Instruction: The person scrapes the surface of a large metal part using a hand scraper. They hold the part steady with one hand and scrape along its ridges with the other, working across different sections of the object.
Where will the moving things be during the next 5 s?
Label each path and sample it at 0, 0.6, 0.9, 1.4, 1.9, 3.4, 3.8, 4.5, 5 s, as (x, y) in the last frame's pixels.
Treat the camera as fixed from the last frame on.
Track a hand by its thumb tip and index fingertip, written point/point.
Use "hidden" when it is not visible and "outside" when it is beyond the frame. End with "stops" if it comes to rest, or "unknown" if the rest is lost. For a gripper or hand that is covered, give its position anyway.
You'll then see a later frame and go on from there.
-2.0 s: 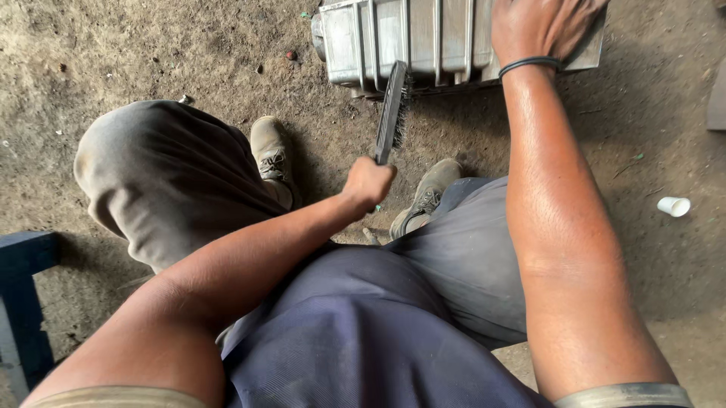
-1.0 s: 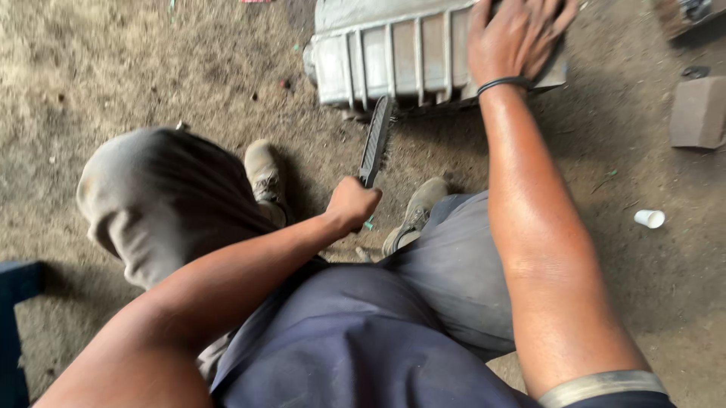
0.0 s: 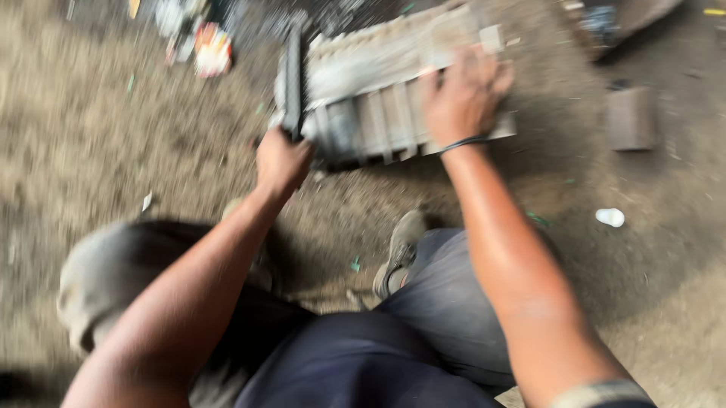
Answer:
dark-handled wire brush: (294, 82) (265, 112) (297, 102) (391, 132) (407, 126) (392, 111) (400, 115) (390, 130) (392, 145)
left hand: (304, 143)/(296, 144) (296, 133)/(292, 130) (314, 146)/(307, 140) (353, 174)/(351, 157) (369, 176)/(366, 156) (384, 165)/(364, 158) (396, 180)/(367, 151) (337, 134)/(333, 82) (342, 148)/(327, 76)
right hand: (429, 73)/(458, 53) (455, 86)/(470, 63) (445, 77)/(468, 63) (441, 70)/(464, 56) (443, 66)/(466, 46) (377, 160)/(391, 166) (397, 156)/(394, 158) (397, 167)/(400, 128) (395, 192)/(396, 138)

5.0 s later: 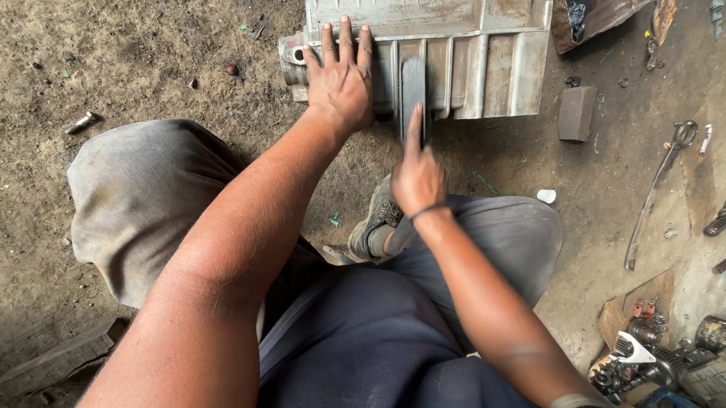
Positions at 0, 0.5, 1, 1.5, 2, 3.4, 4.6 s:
dark-handled wire brush: (414, 107) (410, 119) (411, 96) (410, 85) (410, 79) (403, 80) (404, 137)
left hand: (361, 100)/(363, 17) (355, 97)/(362, 19) (360, 102)/(362, 22) (362, 107)/(361, 21) (360, 109)/(360, 26) (370, 132)/(353, 35) (353, 112)/(357, 26)
right hand: (405, 155)/(424, 101) (396, 163)/(420, 102) (399, 156)/(420, 96) (401, 152)/(422, 91) (401, 149)/(422, 85) (388, 134)/(417, 81) (391, 161)/(414, 114)

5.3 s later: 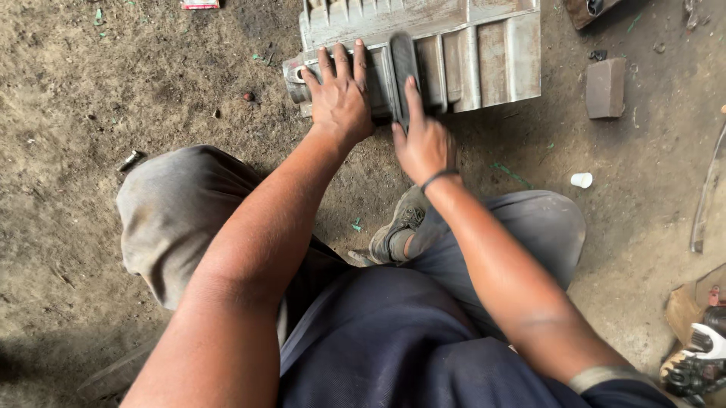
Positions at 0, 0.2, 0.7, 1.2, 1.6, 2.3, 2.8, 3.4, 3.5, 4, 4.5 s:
dark-handled wire brush: (405, 80) (415, 112) (415, 102) (413, 90) (413, 108) (405, 64) (410, 82) (412, 113) (414, 132) (420, 123) (415, 103)
left hand: (370, 123)/(354, 42) (363, 114)/(356, 38) (368, 111)/(358, 40) (365, 116)/(358, 36) (367, 116)/(358, 36) (372, 118)/(357, 37) (365, 116)/(358, 39) (369, 120)/(357, 36) (370, 119)/(359, 32) (366, 115)/(362, 36) (361, 111)/(360, 36)
right hand: (397, 137)/(418, 88) (398, 137)/(422, 92) (396, 128)/(420, 83) (394, 124)/(419, 77) (394, 132)/(421, 87) (394, 113)/(417, 63) (400, 138)/(419, 84) (402, 151)/(422, 100) (404, 159)/(424, 110) (417, 156)/(427, 101) (411, 153)/(422, 94)

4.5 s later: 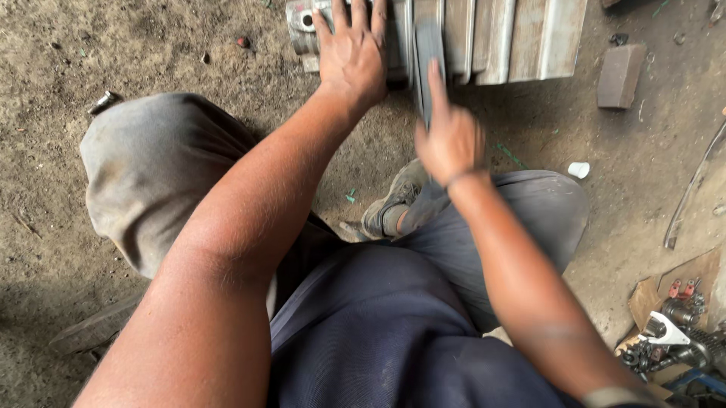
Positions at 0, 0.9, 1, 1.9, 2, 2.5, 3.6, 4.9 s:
dark-handled wire brush: (430, 70) (428, 67) (423, 34) (408, 88) (406, 83) (405, 80) (401, 49) (418, 49)
left hand: (369, 74)/outside (371, 76)/outside (379, 85)/outside (387, 96)/outside (384, 94)/outside (383, 97)/outside (381, 92)/outside (380, 88)/outside
right hand: (419, 127)/(440, 62) (414, 124)/(437, 58) (411, 103)/(438, 34) (401, 124)/(428, 83) (398, 112)/(424, 77) (400, 117)/(423, 82) (391, 100)/(421, 66) (404, 103)/(433, 68)

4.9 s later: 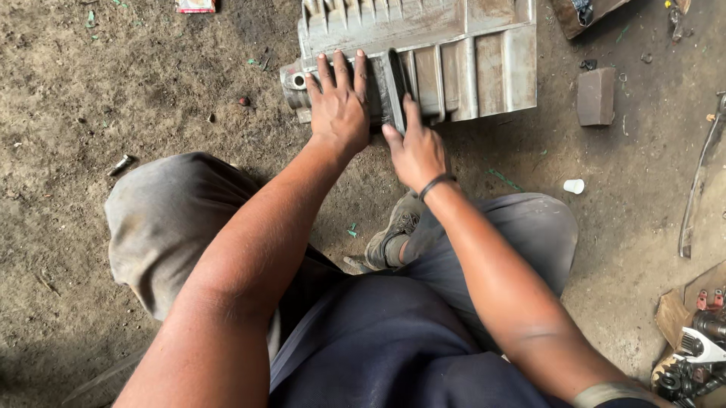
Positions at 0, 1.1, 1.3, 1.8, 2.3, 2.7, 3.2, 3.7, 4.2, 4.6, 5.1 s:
dark-handled wire brush: (397, 93) (402, 141) (394, 100) (396, 87) (395, 80) (402, 112) (403, 111) (399, 107) (401, 85) (403, 68) (404, 87)
left hand: (367, 129)/(355, 50) (361, 134)/(355, 48) (372, 140)/(353, 52) (371, 143)/(352, 55) (372, 144)/(354, 54) (367, 134)/(356, 55) (364, 132)/(357, 51) stops
right hand: (389, 140)/(412, 108) (393, 157)/(416, 123) (389, 141)/(413, 107) (388, 134)/(413, 99) (388, 124)/(413, 87) (392, 146)/(415, 108) (394, 146)/(417, 108) (394, 146)/(416, 110) (390, 129)/(415, 93) (396, 113)/(417, 67) (397, 135)/(412, 85)

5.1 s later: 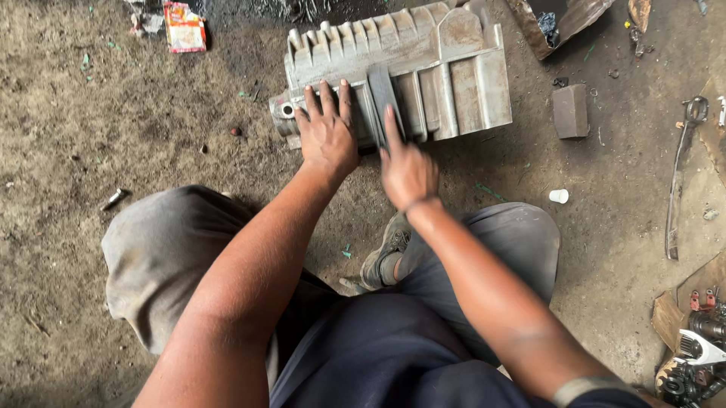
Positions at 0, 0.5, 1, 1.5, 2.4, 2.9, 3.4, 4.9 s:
dark-handled wire brush: (386, 109) (389, 110) (390, 114) (392, 124) (396, 146) (397, 164) (396, 151) (390, 116)
right hand: (382, 154)/(393, 106) (385, 165)/(399, 115) (392, 174)/(400, 119) (393, 179)/(403, 128) (391, 187)/(404, 136) (386, 189)/(405, 139) (386, 182)/(404, 136) (381, 171)/(403, 124)

